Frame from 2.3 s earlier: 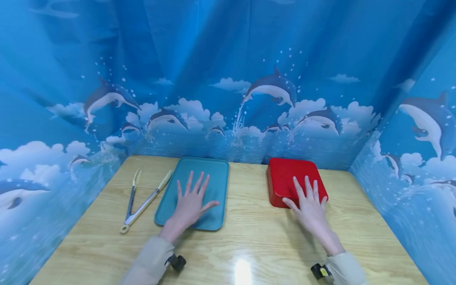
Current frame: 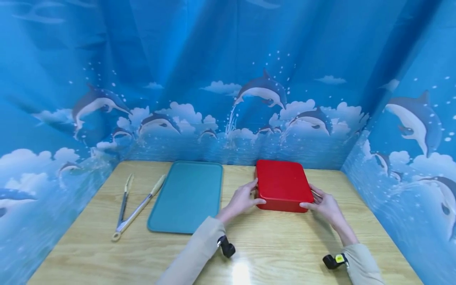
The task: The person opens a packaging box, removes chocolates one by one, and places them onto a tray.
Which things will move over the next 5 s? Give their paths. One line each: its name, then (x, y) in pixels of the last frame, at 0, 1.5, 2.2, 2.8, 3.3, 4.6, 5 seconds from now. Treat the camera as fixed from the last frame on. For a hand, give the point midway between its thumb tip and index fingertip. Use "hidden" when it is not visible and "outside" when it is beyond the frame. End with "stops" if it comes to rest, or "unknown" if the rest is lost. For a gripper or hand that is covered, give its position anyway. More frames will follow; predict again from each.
red box lid: (284, 180) (254, 183) (250, 189) (249, 195) stops
red compartment box: (283, 191) (253, 193) (249, 199) (249, 205) stops
left hand: (261, 189) (231, 193) (226, 200) (223, 206) (223, 210) (221, 200) (221, 198)
right hand: (304, 193) (276, 196) (273, 203) (273, 210) (273, 212) (275, 202) (277, 201)

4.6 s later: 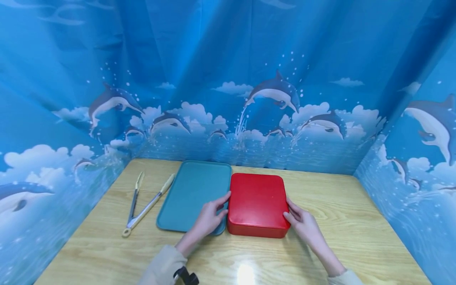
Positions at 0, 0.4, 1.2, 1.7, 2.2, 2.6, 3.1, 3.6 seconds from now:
red box lid: (258, 199) (259, 198) (255, 182) (253, 180) (255, 174) (254, 179) (247, 189) (250, 190)
left hand: (229, 201) (229, 199) (224, 180) (221, 174) (219, 174) (220, 174) (218, 179) (221, 182)
right hand: (285, 206) (287, 204) (284, 189) (285, 182) (287, 179) (286, 179) (277, 185) (279, 185)

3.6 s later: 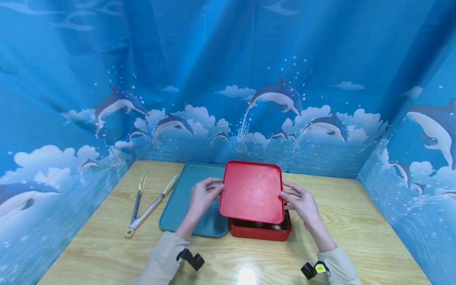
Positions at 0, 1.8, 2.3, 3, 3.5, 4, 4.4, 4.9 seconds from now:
red box lid: (252, 192) (329, 209) (330, 218) stops
left hand: (223, 183) (302, 214) unknown
right hand: (281, 187) (358, 210) (357, 217) (338, 200) (302, 191) (278, 202) (278, 205) unknown

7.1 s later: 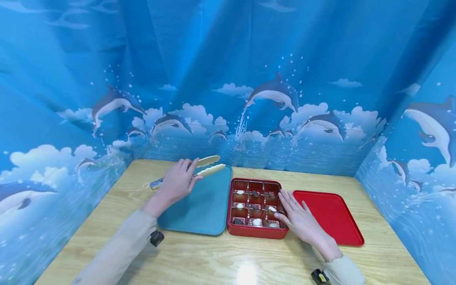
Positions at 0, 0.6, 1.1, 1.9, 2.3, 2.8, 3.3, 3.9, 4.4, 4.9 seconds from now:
metal tongs with cream tips: (182, 174) (205, 167) (219, 165) (233, 167) (233, 168) (226, 169) (216, 173) (188, 162) (163, 161) (169, 164)
white chocolate: (240, 192) (240, 192) (240, 192) hidden hidden (241, 190) (244, 186) (225, 165) (195, 164) (194, 170)
left hand: (200, 168) (223, 169) (232, 172) (240, 176) (239, 178) (233, 180) (229, 178) (206, 163) (179, 163) (179, 166)

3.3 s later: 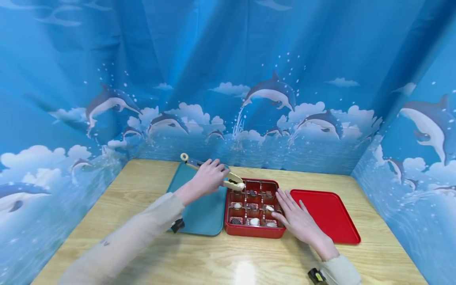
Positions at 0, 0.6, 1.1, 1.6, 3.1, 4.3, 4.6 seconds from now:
metal tongs with cream tips: (213, 173) (185, 162) (159, 161) (165, 164) (225, 159) (252, 166) (253, 168)
white chocolate: (242, 186) (222, 164) (191, 164) (191, 170) stops
left hand: (226, 178) (203, 163) (175, 163) (176, 166) (238, 165) (254, 177) (254, 180)

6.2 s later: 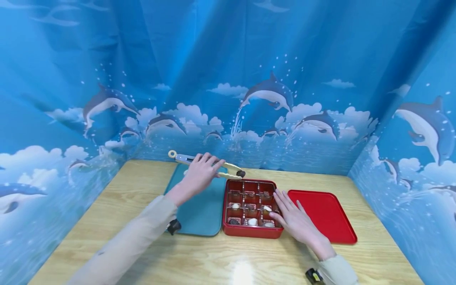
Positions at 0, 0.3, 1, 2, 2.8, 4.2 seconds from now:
metal tongs with cream tips: (207, 165) (187, 160) (179, 159) (179, 160) (222, 157) (268, 170)
dark round chocolate: (241, 173) (223, 166) (203, 171) stops
left hand: (223, 168) (205, 162) (189, 161) (196, 159) (240, 160) (271, 182)

